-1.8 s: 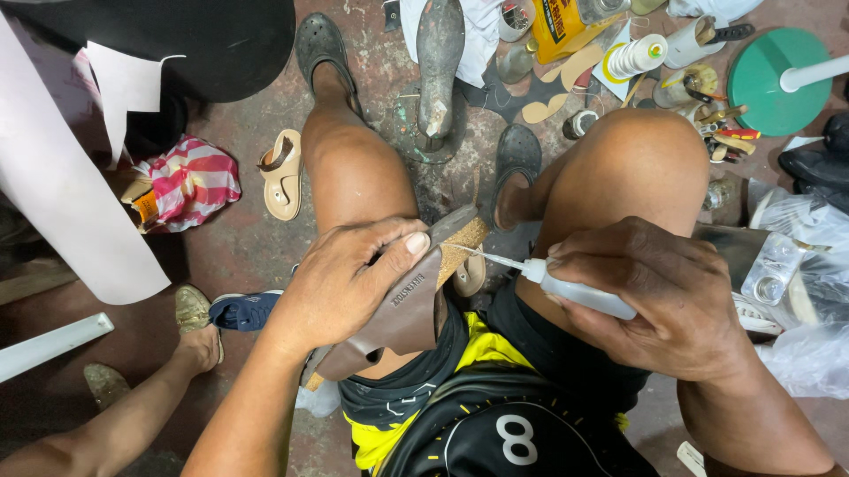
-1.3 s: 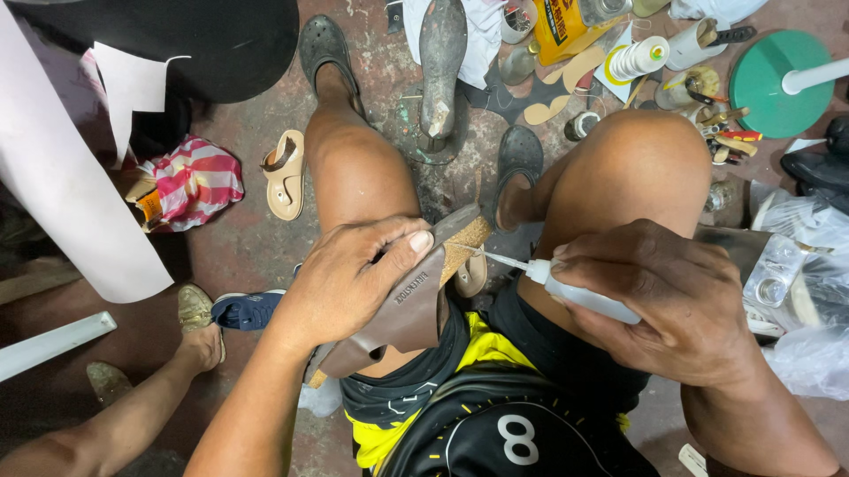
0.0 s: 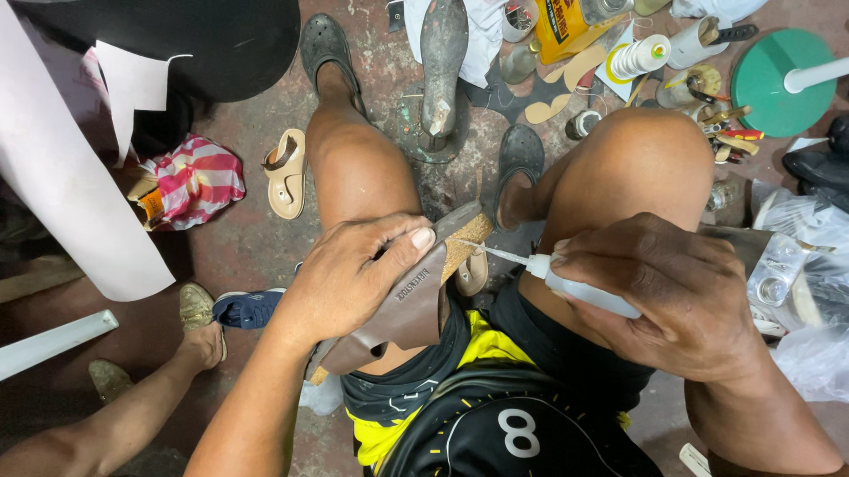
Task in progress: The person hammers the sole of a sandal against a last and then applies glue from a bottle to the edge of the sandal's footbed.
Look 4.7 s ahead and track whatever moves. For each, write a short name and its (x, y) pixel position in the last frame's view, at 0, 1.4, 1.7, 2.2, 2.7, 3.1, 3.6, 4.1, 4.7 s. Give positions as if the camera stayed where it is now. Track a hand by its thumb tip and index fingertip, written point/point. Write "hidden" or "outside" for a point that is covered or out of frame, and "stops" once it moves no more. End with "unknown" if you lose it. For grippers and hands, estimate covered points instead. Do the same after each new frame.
brown two-strap sandal: (407, 294) (494, 296) (494, 289) (483, 289) (438, 322) (455, 329) (458, 324) (467, 320) (481, 331)
small white glue bottle: (578, 285) (561, 229) (557, 228) (535, 227) (491, 241) (489, 259) (494, 256) (502, 254) (515, 259)
left hand: (427, 235)/(426, 228) (472, 273)/(477, 242) (495, 290)/(467, 249) (470, 291)/(443, 236) (390, 278)/(401, 234) (409, 291)/(435, 246) (415, 279)/(438, 239) (416, 322)/(452, 223) (480, 315)/(464, 230)
right hand: (564, 282)/(563, 262) (531, 252)/(557, 210) (528, 253)/(554, 210) (502, 253)/(531, 205) (470, 270)/(478, 210) (464, 290)/(468, 226) (469, 286)/(474, 231) (475, 290)/(484, 233) (488, 282)/(491, 232)

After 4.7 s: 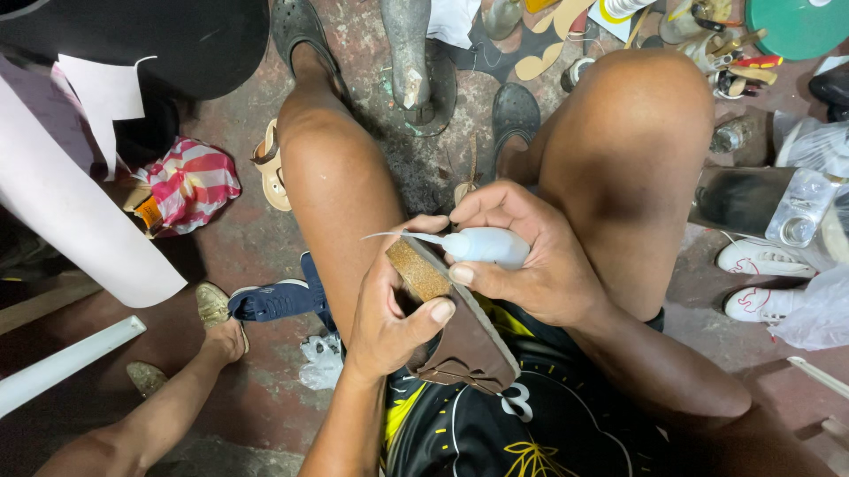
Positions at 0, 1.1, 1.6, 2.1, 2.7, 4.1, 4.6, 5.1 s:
brown two-strap sandal: (455, 325) (437, 302) (437, 303) (438, 300) (439, 298) (439, 298) (437, 299) (459, 310)
small white glue bottle: (484, 246) (566, 311) (555, 302) (556, 300) (554, 300) (546, 296) (565, 301) (479, 228)
left hand: (449, 309)/(435, 221) (403, 299)/(397, 210) (405, 299)/(396, 211) (409, 297)/(397, 210) (410, 292)/(397, 209) (409, 291)/(397, 211) (404, 288)/(397, 211) (414, 291)/(427, 206)
right hand: (458, 274)/(457, 221) (556, 321)/(574, 284) (541, 312)/(551, 278) (544, 306)/(552, 276) (545, 307)/(550, 281) (538, 305)/(543, 278) (555, 307)/(573, 277) (456, 259)/(460, 212)

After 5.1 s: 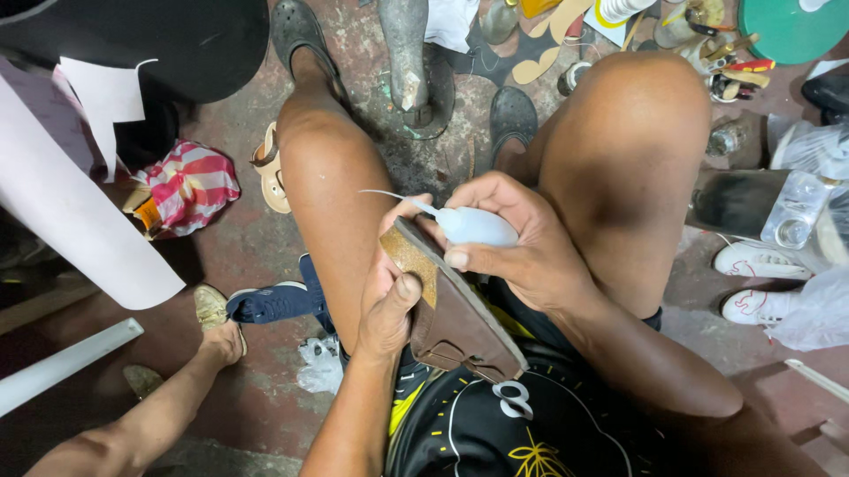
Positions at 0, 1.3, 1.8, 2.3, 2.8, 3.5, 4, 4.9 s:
brown two-strap sandal: (454, 309) (403, 244) (367, 245) (377, 247) (379, 247) (381, 249) (356, 244) (356, 242)
small white glue bottle: (474, 227) (514, 250) (571, 246) (503, 244) (501, 248) (512, 253) (606, 277) (583, 304)
left hand: (408, 290)/(422, 205) (290, 172)/(357, 136) (226, 202)/(294, 151) (234, 211)/(299, 161) (238, 213)/(302, 157) (237, 224)/(298, 176) (204, 225)/(265, 164) (210, 225)/(267, 167)
right hand: (450, 257)/(454, 211) (501, 288)/(486, 224) (544, 268)/(557, 213) (479, 273)/(475, 214) (473, 294)/(474, 222) (492, 278)/(494, 220) (572, 284)/(610, 236) (552, 305)/(583, 271)

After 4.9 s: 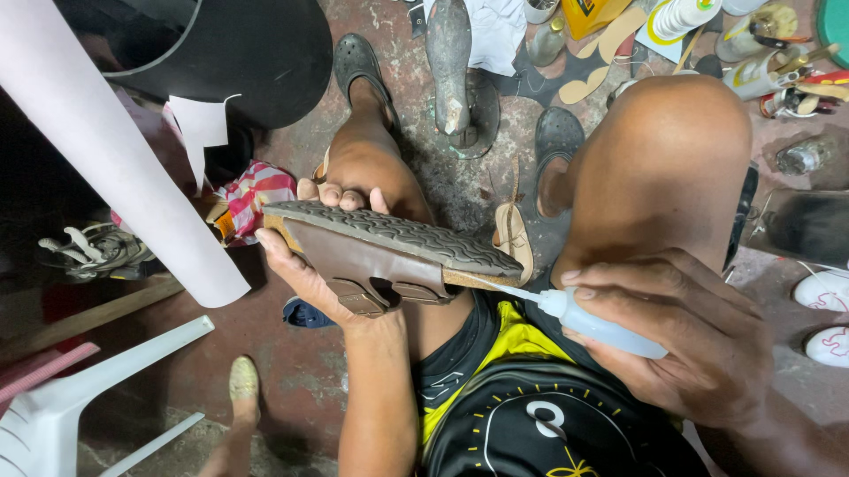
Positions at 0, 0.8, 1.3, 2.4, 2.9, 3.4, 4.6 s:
brown two-strap sandal: (385, 254) (384, 254) (383, 254) (384, 252) (388, 253) (385, 270) (387, 272)
small white glue bottle: (594, 321) (594, 319) (589, 318) (587, 314) (621, 289) (520, 253) (512, 260)
left hand: (259, 238)/(308, 187) (253, 241)/(302, 190) (253, 239)/(302, 192) (258, 238)/(306, 190) (262, 237)/(308, 190) (265, 265)/(301, 223) (405, 305)/(367, 260)
right hand: (566, 321)/(590, 287) (570, 319)/(585, 284) (566, 319)/(580, 283) (566, 317)/(577, 282) (587, 300)/(624, 245) (488, 277)/(507, 210) (476, 280)/(504, 224)

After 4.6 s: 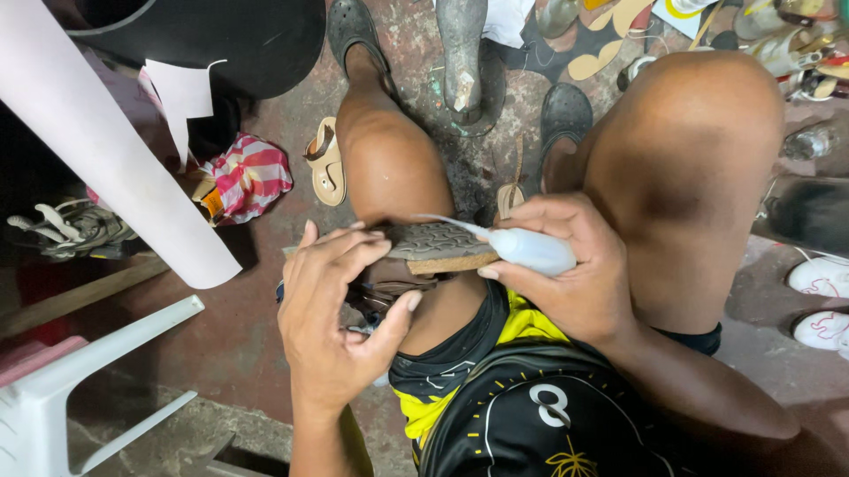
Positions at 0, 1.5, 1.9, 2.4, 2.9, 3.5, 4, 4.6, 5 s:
brown two-strap sandal: (398, 258) (393, 271) (393, 271) (387, 271) (383, 270) (373, 269) stops
small white glue bottle: (528, 249) (506, 287) (490, 288) (505, 282) (531, 279) (505, 286) (504, 284) (503, 283) (509, 287)
left hand: (418, 295)/(380, 245) (385, 296)/(350, 247) (373, 298)/(340, 261) (382, 298)/(353, 288) (358, 281)/(351, 271) (352, 282)/(345, 271) (357, 283)/(348, 270) (359, 281)/(348, 270) (367, 281)/(352, 268)
right hand: (488, 269)/(522, 211) (469, 301)/(500, 249) (452, 301)/(481, 247) (466, 296)/(495, 244) (514, 291)/(532, 244) (495, 303)/(491, 263) (494, 305)/(487, 263) (496, 302)/(489, 263) (499, 304)/(496, 266)

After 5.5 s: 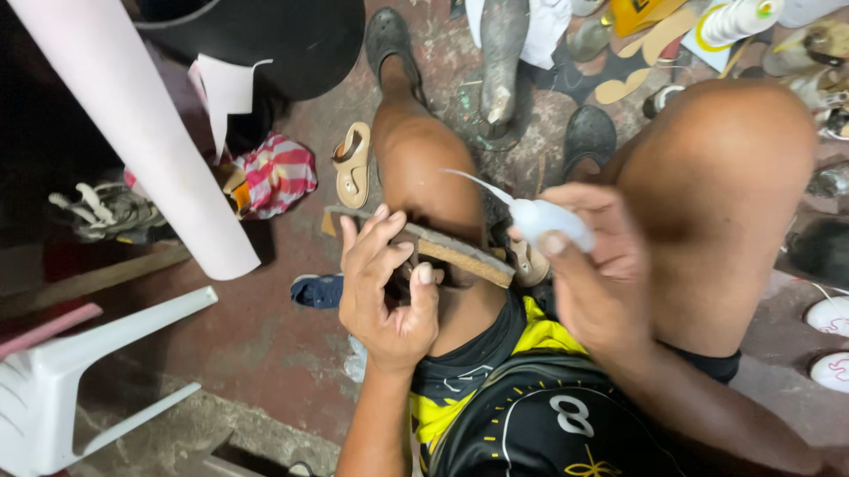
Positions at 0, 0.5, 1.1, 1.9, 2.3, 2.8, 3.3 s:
brown two-strap sandal: (418, 249) (414, 231) (353, 181) (338, 138) (407, 145) (435, 159) (446, 161)
small white glue bottle: (548, 225) (504, 174) (511, 133) (490, 179) (514, 191) (546, 182) (552, 188)
left hand: (422, 258)/(406, 243) (412, 234)/(391, 189) (310, 210)/(349, 191) (351, 181)/(362, 156) (415, 172)/(417, 136) (459, 177)/(471, 160) (469, 183)/(482, 166)
right hand: (547, 232)/(554, 189) (505, 181)/(512, 147) (520, 137)/(513, 116) (488, 193)/(492, 156) (492, 219)/(508, 158) (526, 210)/(537, 155) (528, 218)/(545, 165)

